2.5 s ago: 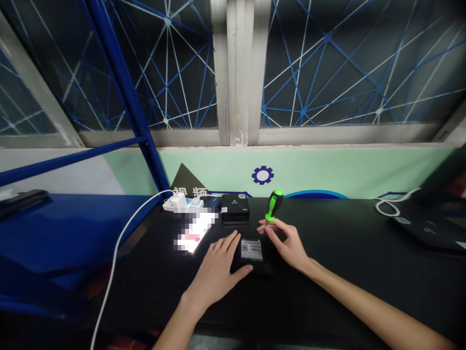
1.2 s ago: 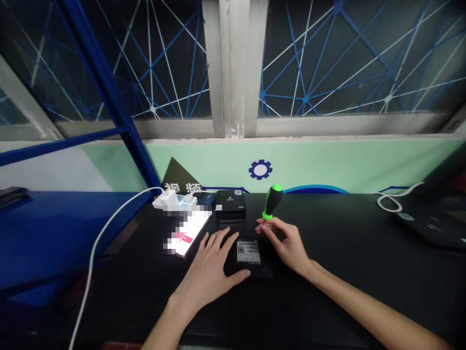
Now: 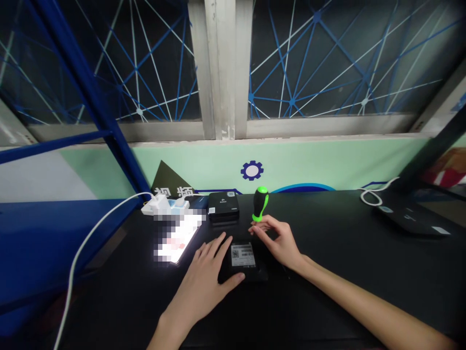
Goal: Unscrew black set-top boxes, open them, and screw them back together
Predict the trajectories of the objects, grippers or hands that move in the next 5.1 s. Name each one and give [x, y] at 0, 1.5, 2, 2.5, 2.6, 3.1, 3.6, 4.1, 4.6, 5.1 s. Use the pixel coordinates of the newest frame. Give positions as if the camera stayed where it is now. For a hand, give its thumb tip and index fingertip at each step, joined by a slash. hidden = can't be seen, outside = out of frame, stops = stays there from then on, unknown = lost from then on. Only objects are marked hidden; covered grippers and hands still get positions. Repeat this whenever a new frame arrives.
lime green and black screwdriver: [258, 212] [269, 207] [259, 212] [258, 213] [259, 213] [261, 211] stops
left hand: [241, 274]/[235, 238] [235, 266]/[233, 237] [238, 270]/[231, 235] stops

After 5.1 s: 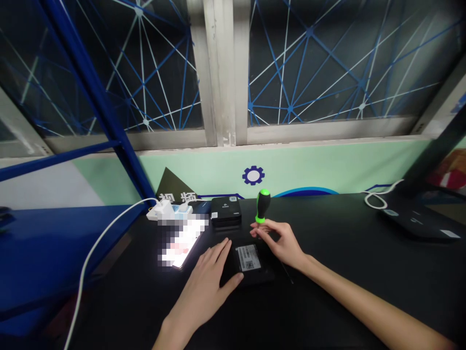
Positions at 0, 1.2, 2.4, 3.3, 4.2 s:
lime green and black screwdriver: [261, 214] [278, 211] [269, 216] [260, 217] [263, 217]
left hand: [240, 275]/[234, 241] [233, 262]/[231, 245] [236, 267]/[232, 240] unknown
right hand: [257, 231]/[253, 230] [262, 224]/[260, 223] [258, 230]/[256, 232] [256, 229]/[255, 236] [256, 234]/[252, 231]

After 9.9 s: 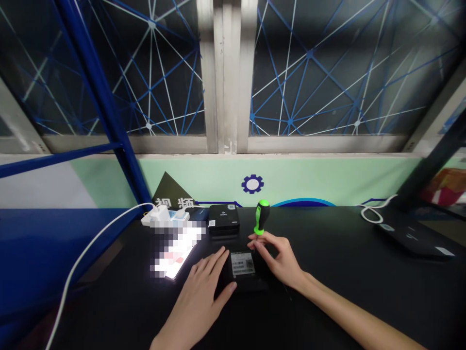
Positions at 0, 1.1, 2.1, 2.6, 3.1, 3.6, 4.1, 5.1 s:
black set-top box: [244, 268] [243, 269] [239, 269] [236, 268] [238, 268] [236, 266] [234, 266] [242, 263]
lime green and black screwdriver: [261, 225] [255, 224] [273, 219] [272, 220] [272, 221] [274, 212] [267, 230] [275, 243]
left hand: [234, 283]/[231, 252] [235, 282]/[235, 254] [234, 282]/[229, 259] [230, 277]/[227, 257] [226, 270]/[228, 265] [225, 273]/[231, 256] [226, 265]/[226, 249] [238, 258]/[235, 240]
right hand: [256, 243]/[251, 243] [256, 241]/[250, 241] [262, 237]/[261, 237] [260, 238]/[260, 238] [260, 239]/[259, 238] [274, 226]/[275, 236] [276, 240]/[280, 247] [276, 244]/[274, 247]

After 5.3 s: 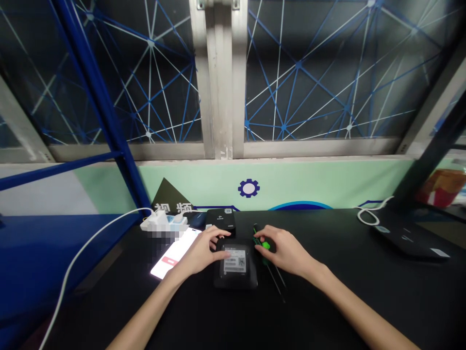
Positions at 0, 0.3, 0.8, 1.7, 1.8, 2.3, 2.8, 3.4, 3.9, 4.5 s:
black set-top box: [235, 265] [237, 263] [237, 249] [229, 261] [227, 263] [227, 266] [234, 264] [242, 260] stops
lime green and black screwdriver: [267, 247] [267, 247] [267, 247] [267, 247] [267, 247] [267, 247] [274, 260] [288, 279] [298, 305] [298, 305]
thin dark green screwdriver: [265, 262] [265, 262] [265, 262] [265, 262] [265, 262] [265, 262] [271, 271] [282, 283] [294, 309] [294, 309]
left hand: [231, 254]/[233, 236] [229, 238]/[231, 232] [220, 230]/[230, 236] [228, 256]/[225, 238] [227, 258]/[224, 235] [228, 255]/[218, 241] [231, 253]/[218, 243] [233, 252]/[230, 256] [218, 235]/[222, 235] [226, 218]/[225, 208]
right hand: [259, 246]/[256, 241] [250, 252]/[248, 244] [251, 250]/[251, 241] [260, 251]/[253, 244] [261, 244]/[253, 234] [256, 255]/[250, 240] [260, 257]/[261, 248] [267, 263]/[269, 254] [248, 289]/[236, 249] [246, 280]/[241, 248]

